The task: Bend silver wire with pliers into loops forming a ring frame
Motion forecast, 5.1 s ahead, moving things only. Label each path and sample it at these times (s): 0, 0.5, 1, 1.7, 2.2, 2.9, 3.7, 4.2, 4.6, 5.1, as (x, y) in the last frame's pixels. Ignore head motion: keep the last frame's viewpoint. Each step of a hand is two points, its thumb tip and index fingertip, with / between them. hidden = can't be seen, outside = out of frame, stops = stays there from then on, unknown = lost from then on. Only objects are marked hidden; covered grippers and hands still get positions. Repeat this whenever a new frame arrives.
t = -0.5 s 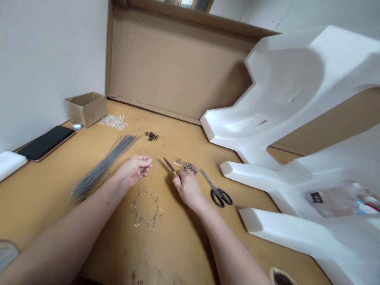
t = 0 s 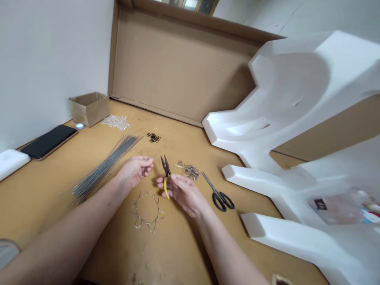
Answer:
bent silver wire piece: (153, 162) (154, 162) (158, 163) (160, 166) (161, 166) (162, 167) (161, 168) (159, 169) stops
left hand: (153, 161)/(151, 162) (155, 163)/(153, 162) (157, 165)/(158, 166) (160, 167)/(160, 169) (160, 167)/(160, 169) (161, 168)/(161, 170) (161, 169)/(161, 170) (161, 170)/(159, 171) stops
right hand: (170, 173)/(165, 181) (164, 178)/(173, 191) (166, 177)/(167, 189) (169, 175)/(170, 190) (165, 174)/(168, 191) (166, 174)/(164, 187) (166, 172)/(162, 184) (164, 176)/(161, 178) (162, 176)/(161, 180) (163, 175)/(161, 183)

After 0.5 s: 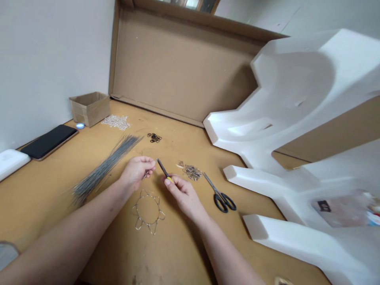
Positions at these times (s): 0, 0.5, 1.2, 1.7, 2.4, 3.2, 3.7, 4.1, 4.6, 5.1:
bent silver wire piece: (154, 162) (159, 164) (161, 167) (162, 167) (163, 168) (162, 169) (160, 170) stops
left hand: (156, 163)/(154, 163) (158, 166)/(158, 167) (160, 168)/(161, 170) (160, 168)/(161, 170) (162, 169)/(162, 171) (162, 169)/(162, 170) (162, 171)/(160, 171) (160, 171)/(158, 172) stops
right hand: (165, 179)/(174, 192) (167, 178)/(168, 190) (170, 176)/(171, 191) (166, 176)/(169, 192) (167, 175)/(165, 189) (167, 173)/(163, 185) (165, 177)/(162, 179) (163, 177)/(162, 181) (163, 176)/(161, 184) (165, 176)/(161, 187)

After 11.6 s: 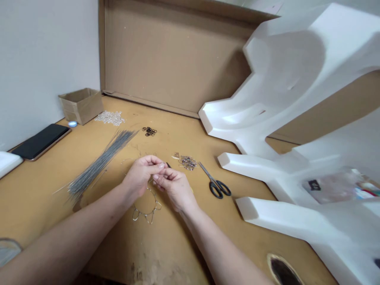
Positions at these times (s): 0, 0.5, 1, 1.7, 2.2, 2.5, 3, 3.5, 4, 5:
bent silver wire piece: (160, 169) (164, 167) (167, 169) (164, 170) (155, 159) (156, 158) (154, 155) (154, 154) (162, 164) (164, 165)
left hand: (166, 165)/(161, 166) (167, 162)/(166, 167) (172, 171)/(168, 171) (163, 173)/(162, 172) (155, 164)/(152, 162) (156, 164)/(152, 163) (154, 162)/(149, 160) (156, 162)/(151, 161) (164, 167)/(159, 168) (167, 167)/(161, 172)
right hand: (151, 174)/(154, 179) (165, 166)/(169, 173) (166, 166)/(172, 172) (163, 168)/(166, 167) (205, 245)/(199, 252) (190, 216)/(178, 218) (188, 195)/(183, 197) (177, 170)/(178, 171) (165, 153)/(162, 161) (166, 155)/(165, 159)

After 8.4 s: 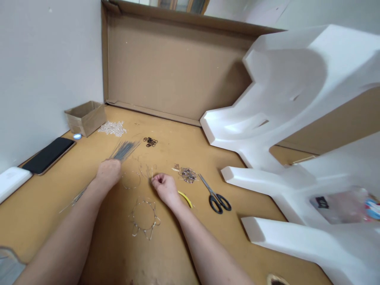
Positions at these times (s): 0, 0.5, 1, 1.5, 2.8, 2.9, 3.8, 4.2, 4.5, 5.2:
bent silver wire piece: (152, 176) (152, 176) (158, 173) (153, 176) (151, 176) (150, 176) (143, 173) (152, 167) (150, 177) (145, 186)
long straight silver wire: hidden hidden (125, 179) (144, 187) (152, 149) (150, 148) (148, 150) (147, 145) (149, 148) (154, 151)
left hand: (113, 169)/(118, 170) (116, 168)/(119, 169) (137, 167)/(137, 164) (150, 178)/(149, 174) (146, 168)/(139, 168) (143, 168)/(138, 169) (141, 168)/(136, 170) (141, 168)/(135, 169) (146, 174)/(141, 173) (152, 179)/(146, 177)
right hand: (153, 179)/(153, 185) (153, 181)/(153, 185) (155, 178)/(156, 180) (153, 178)/(156, 173) (153, 181)/(152, 181) (152, 182)/(150, 182) (145, 179)/(141, 179) (152, 170)/(150, 173) (150, 180)/(150, 178) (144, 187)/(147, 190)

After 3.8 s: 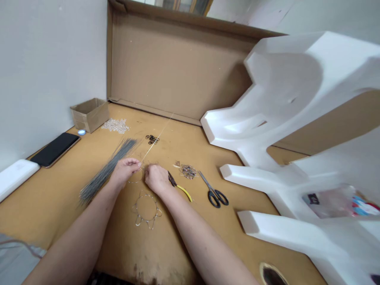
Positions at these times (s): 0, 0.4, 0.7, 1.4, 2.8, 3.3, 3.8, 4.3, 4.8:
bent silver wire piece: (145, 169) (155, 163) (154, 172) (149, 180) (160, 177) (161, 176) (161, 177) (160, 178) hidden
long straight silver wire: (151, 146) (151, 141) (153, 145) (158, 147) (176, 165) (177, 165) (178, 163) (185, 157) (184, 157)
left hand: (145, 163)/(140, 165) (145, 163)/(139, 164) (150, 168)/(145, 168) (156, 173)/(150, 172) (161, 176)/(157, 175) (162, 178)/(158, 177) (163, 179)/(157, 178) (161, 179)/(158, 181) (160, 183)/(156, 183)
right hand: (148, 174)/(144, 175) (155, 165)/(153, 169) (153, 175)/(153, 173) (148, 181)/(150, 184) (164, 172)/(166, 174) (163, 173)/(164, 175) (161, 173)/(164, 176) (161, 174)/(164, 176) (169, 169)/(172, 170)

